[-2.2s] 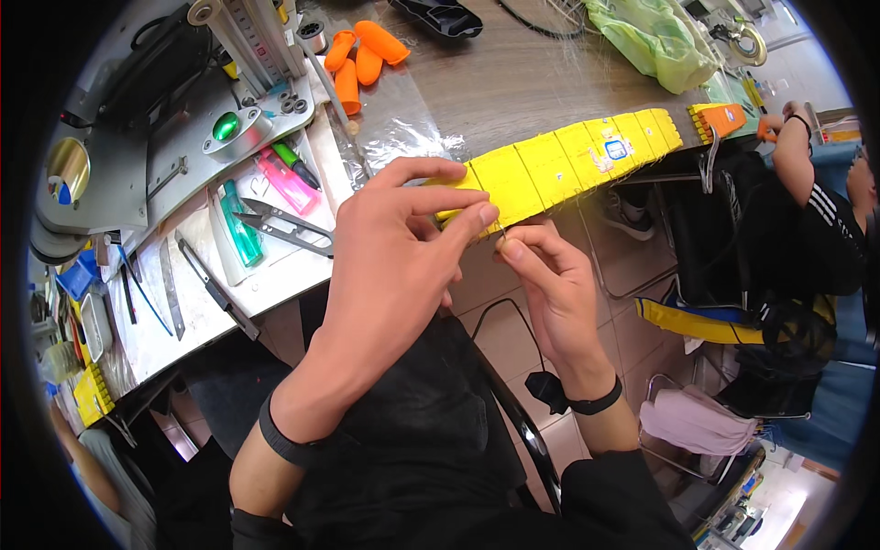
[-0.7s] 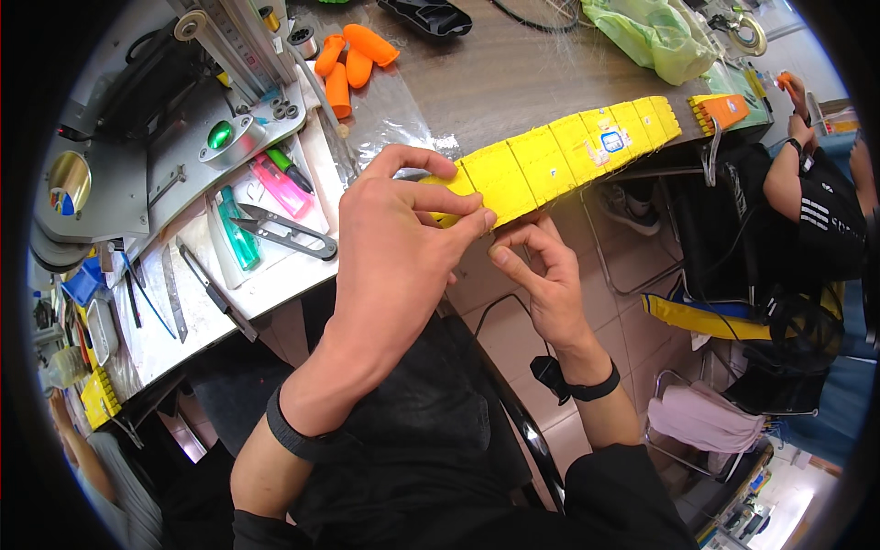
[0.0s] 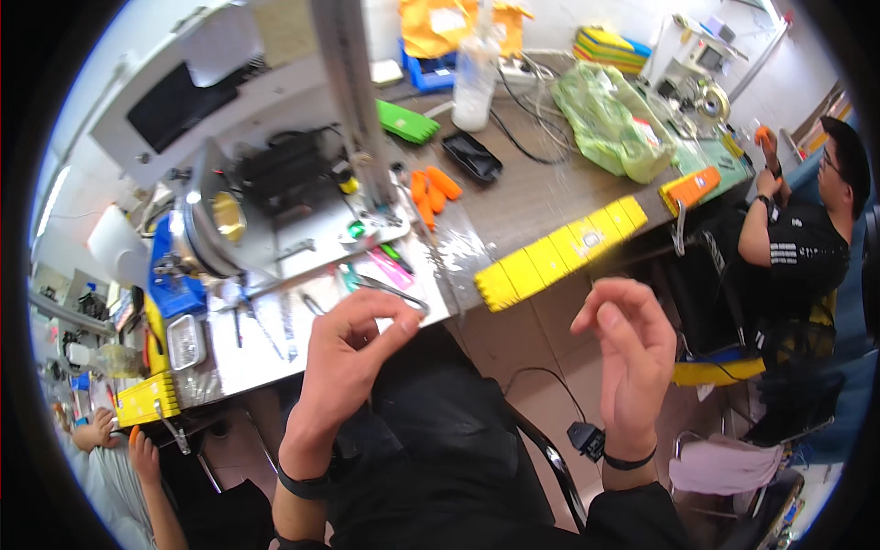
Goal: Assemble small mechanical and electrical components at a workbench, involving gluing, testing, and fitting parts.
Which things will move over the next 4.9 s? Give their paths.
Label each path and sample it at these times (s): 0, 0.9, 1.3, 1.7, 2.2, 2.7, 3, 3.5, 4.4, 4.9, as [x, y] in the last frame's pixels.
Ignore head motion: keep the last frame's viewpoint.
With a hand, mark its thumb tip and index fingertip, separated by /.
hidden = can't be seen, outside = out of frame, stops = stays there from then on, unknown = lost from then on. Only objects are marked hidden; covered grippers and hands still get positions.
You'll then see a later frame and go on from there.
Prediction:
left hand: [411, 320]/[412, 316] [192, 249]/[187, 245] [168, 262]/[168, 262] [171, 276]/[170, 275] [177, 164]/[219, 167] [179, 159]/[223, 164] [196, 153]/[234, 167] [163, 349]/[173, 339] [195, 346]/[191, 342] [196, 347]/[193, 345]
right hand: [599, 316]/[594, 293] [225, 357]/[232, 359] [193, 291]/[195, 295] [198, 267]/[197, 269] [205, 283]/[206, 287] [203, 281]/[205, 285] [205, 288]/[205, 292] [195, 360]/[198, 372] [204, 349]/[206, 359] unknown

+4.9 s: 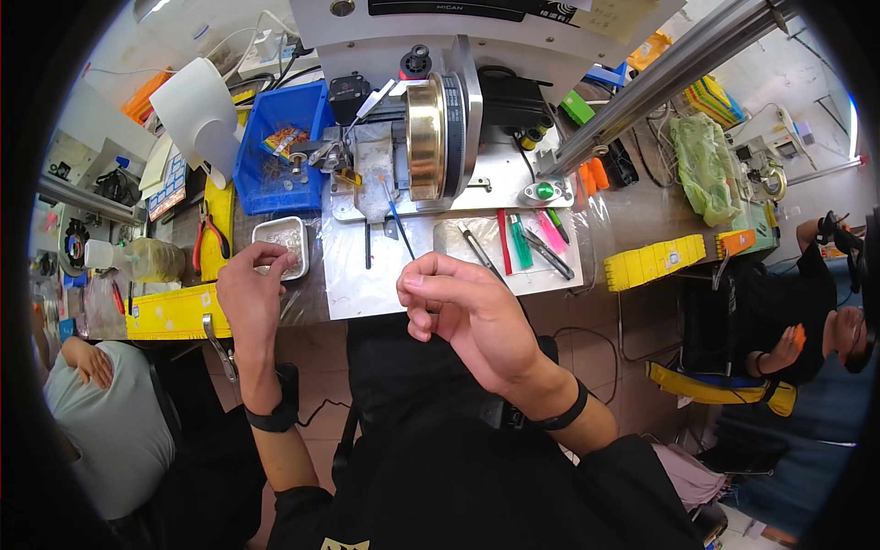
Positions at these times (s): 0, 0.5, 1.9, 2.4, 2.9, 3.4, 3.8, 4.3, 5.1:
tiny ring core: hidden hidden hidden [383, 283] [388, 278] [383, 273] [399, 260] [390, 256] [356, 150]
left hand: [287, 257]/[281, 253] [280, 259]/[275, 257] [296, 266]/[295, 263] [374, 283]/[370, 276] [386, 291]/[378, 274] [370, 285]/[363, 272] [350, 166]/[326, 145] [338, 149]/[335, 141] [332, 202]/[324, 193]

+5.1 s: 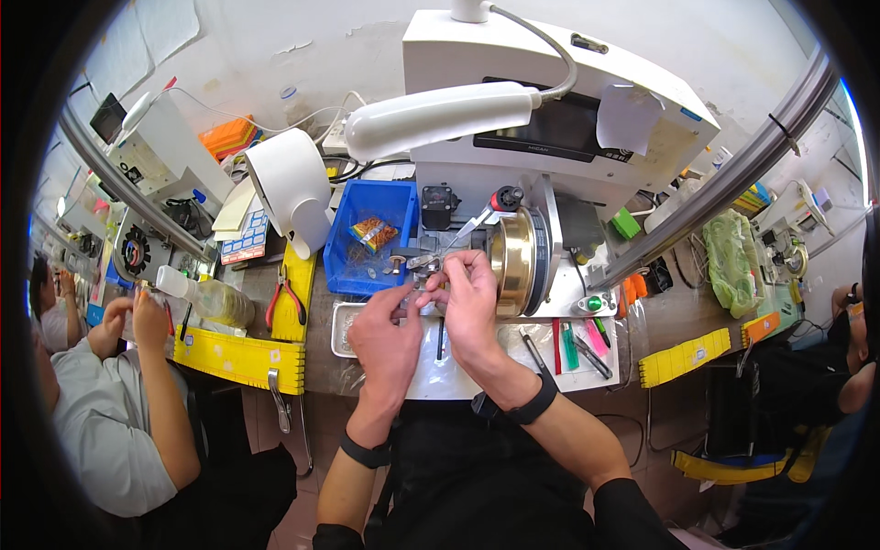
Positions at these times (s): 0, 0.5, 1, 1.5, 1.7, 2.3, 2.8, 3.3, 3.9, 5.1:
left hand: [416, 298]/[409, 288] [426, 296]/[415, 285] [421, 294]/[414, 285] [422, 291]/[414, 285] [422, 292]/[410, 281] [545, 435]/[550, 401] [612, 414]/[621, 395] [609, 399]/[612, 390] [603, 398]/[609, 390] [601, 404]/[607, 399]
right hand: [449, 254]/[446, 260] [446, 257]/[447, 264] [461, 262]/[451, 263] [454, 274]/[447, 271] [456, 321]/[447, 316] [657, 367]/[647, 368] [692, 379]/[689, 377] [685, 379]/[682, 378] [701, 381]/[703, 378] [698, 383]/[700, 379]

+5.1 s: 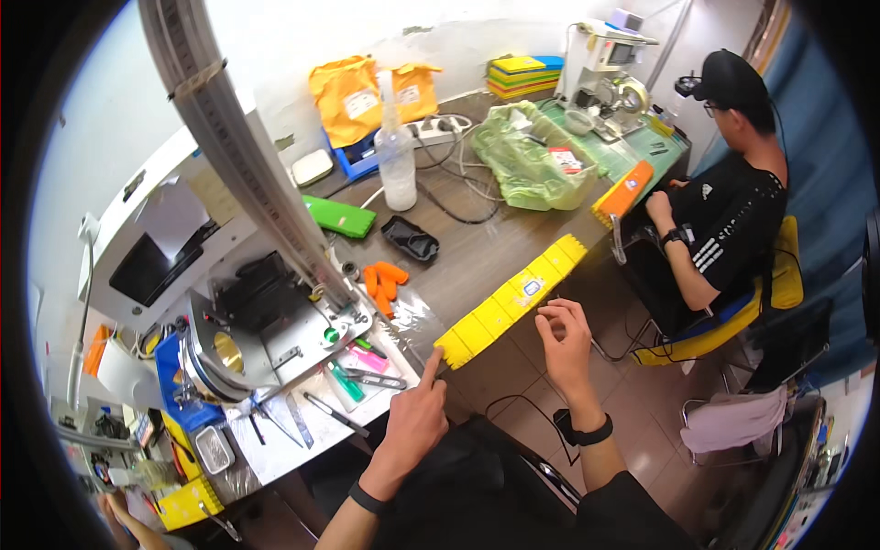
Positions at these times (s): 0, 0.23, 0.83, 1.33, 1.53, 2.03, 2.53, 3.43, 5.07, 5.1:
thin copper wire strand: hidden hidden hidden hidden [539, 337] [304, 441] [285, 431] hidden [338, 285] [339, 288]
left hand: [431, 411]/[430, 404] [429, 414]/[429, 409] [432, 411]/[431, 410] [436, 410]/[436, 403] [422, 399]/[423, 389] [304, 446]/[298, 443] [275, 439]/[275, 435] [214, 454]/[220, 449] [240, 445]/[250, 445] [240, 444]/[250, 445]
right hand: [541, 320]/[543, 313] [516, 335]/[518, 328] [498, 345]/[501, 340] [570, 300]/[564, 297] [547, 340]/[541, 337] [311, 451]/[302, 434] [299, 449]/[298, 440] unknown

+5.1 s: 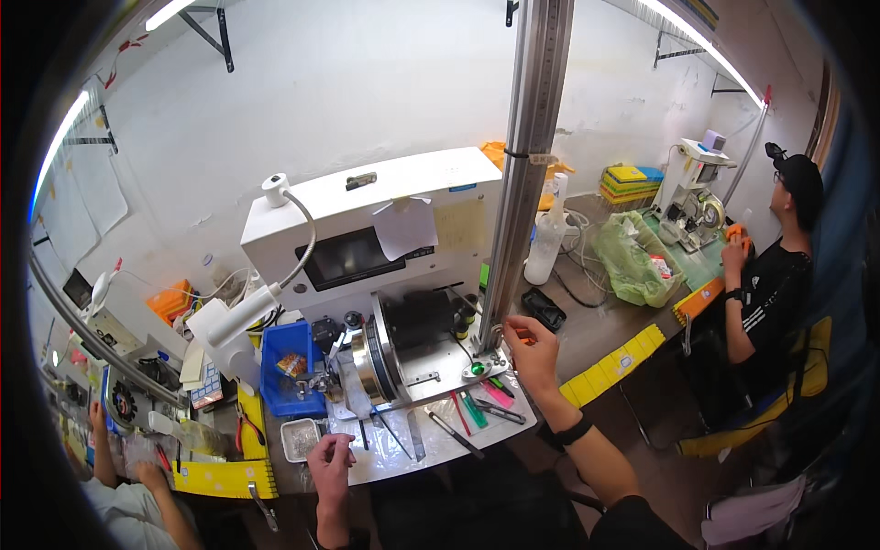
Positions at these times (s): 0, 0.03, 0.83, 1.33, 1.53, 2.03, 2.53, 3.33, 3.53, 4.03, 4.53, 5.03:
thin copper wire strand: [500, 326] [500, 328] [495, 338] [481, 342] [430, 364] hidden hidden [380, 409] hidden hidden hidden [337, 375]
left hand: [343, 438]/[352, 442] [343, 438]/[352, 441] [331, 437]/[338, 439] [316, 434]/[324, 437] [329, 420]/[328, 410] [374, 370]/[385, 359] [280, 394]/[276, 381] [320, 400]/[320, 391] [327, 400]/[323, 394] [336, 393]/[329, 392] [333, 395]/[328, 393] [288, 368]/[289, 355]
right hand: [506, 328]/[506, 322] [506, 327]/[506, 321] [504, 336]/[504, 331] [487, 344]/[486, 334] [437, 367]/[434, 361] [390, 362]/[383, 358] [424, 358]/[413, 363] [435, 390]/[430, 380] [350, 441]/[351, 402] [332, 410]/[340, 369] [335, 410]/[336, 370] [342, 371]/[340, 375]

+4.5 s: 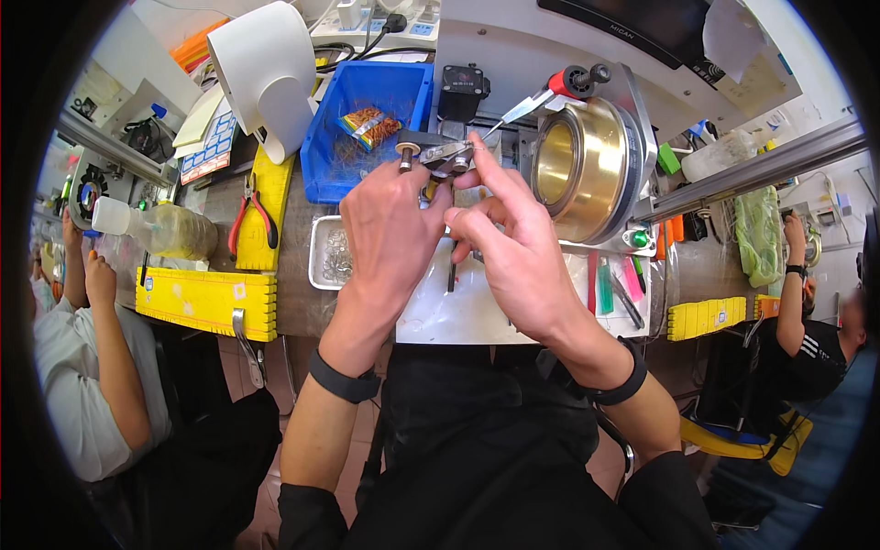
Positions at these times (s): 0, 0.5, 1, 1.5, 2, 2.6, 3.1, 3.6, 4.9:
thin copper wire strand: hidden [474, 156] [475, 148] [468, 166] [481, 166] [469, 168] [467, 183] [473, 141] hidden
left hand: [438, 187]/[428, 181] [395, 112]/[403, 92] [448, 123]/[460, 136] [457, 123]/[446, 129] [455, 166]/[455, 156] [613, 10]/[615, 70] [591, 21]/[577, 68] [476, 121]/[492, 106] [458, 186]/[468, 173]
right hand: [459, 216]/[471, 148] [497, 152]/[473, 158] [489, 153]/[468, 158] [496, 179]/[471, 178] [498, 160]/[475, 162] [473, 168]/[464, 176] [466, 186]/[462, 193] [476, 138]/[471, 143] [494, 314]/[488, 306]

